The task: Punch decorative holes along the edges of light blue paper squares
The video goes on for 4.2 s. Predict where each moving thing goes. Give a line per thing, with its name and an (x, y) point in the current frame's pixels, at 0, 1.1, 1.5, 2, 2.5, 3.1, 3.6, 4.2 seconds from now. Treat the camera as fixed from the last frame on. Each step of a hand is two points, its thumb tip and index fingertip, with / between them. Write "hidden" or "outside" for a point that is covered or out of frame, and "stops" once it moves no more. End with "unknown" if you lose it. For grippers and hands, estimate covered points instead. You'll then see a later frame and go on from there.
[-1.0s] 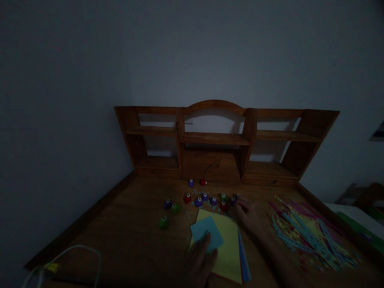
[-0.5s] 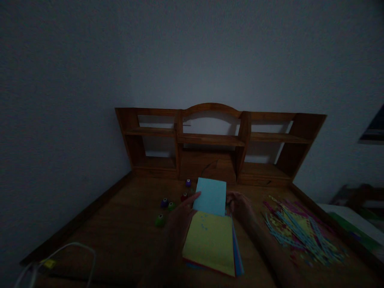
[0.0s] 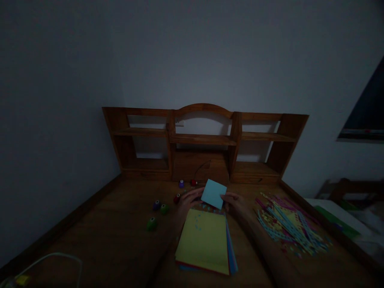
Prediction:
light blue paper square: (214, 194) (219, 192) (218, 196) (222, 197) (220, 189) (212, 193) stops
purple craft punch: hidden (189, 198) (190, 192) (193, 196) (198, 184) (196, 189) (198, 191) (199, 191)
left hand: (197, 194)/(203, 190) (193, 200)/(191, 196) (196, 191)/(194, 188) (198, 196)/(199, 188) (203, 185)/(203, 181) (200, 190)/(199, 184) (203, 197)/(201, 188) (203, 198)/(202, 188)
right hand: (223, 196)/(222, 200) (228, 194)/(226, 187) (227, 197)/(225, 193) (232, 196)/(229, 193) (229, 192)/(230, 191) (220, 192)/(219, 193) (221, 194)/(219, 197) (221, 193)/(220, 197)

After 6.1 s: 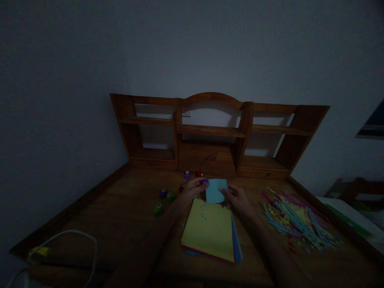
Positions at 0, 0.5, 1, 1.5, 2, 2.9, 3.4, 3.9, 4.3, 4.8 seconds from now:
light blue paper square: (216, 190) (216, 197) (217, 201) (217, 201) (218, 202) (217, 203) (218, 198) (220, 196) stops
left hand: (208, 184)/(209, 181) (210, 187)/(211, 185) (211, 189)/(211, 186) (212, 190)/(212, 187) (212, 191)/(213, 188) (212, 191)/(211, 189) (211, 188)/(211, 187) (202, 179)/(204, 180) (204, 179)/(205, 180) (198, 173)/(202, 179)

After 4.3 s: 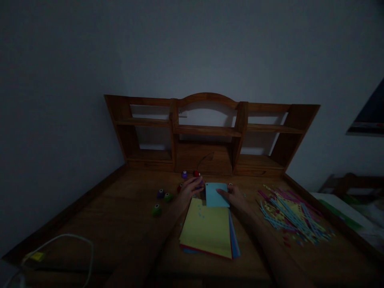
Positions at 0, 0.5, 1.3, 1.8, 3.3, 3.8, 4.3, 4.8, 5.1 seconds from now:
left hand: (201, 179)/(203, 179) (195, 173)/(200, 179) (195, 174)/(201, 178) (206, 184)/(208, 181) (209, 189)/(210, 185) stops

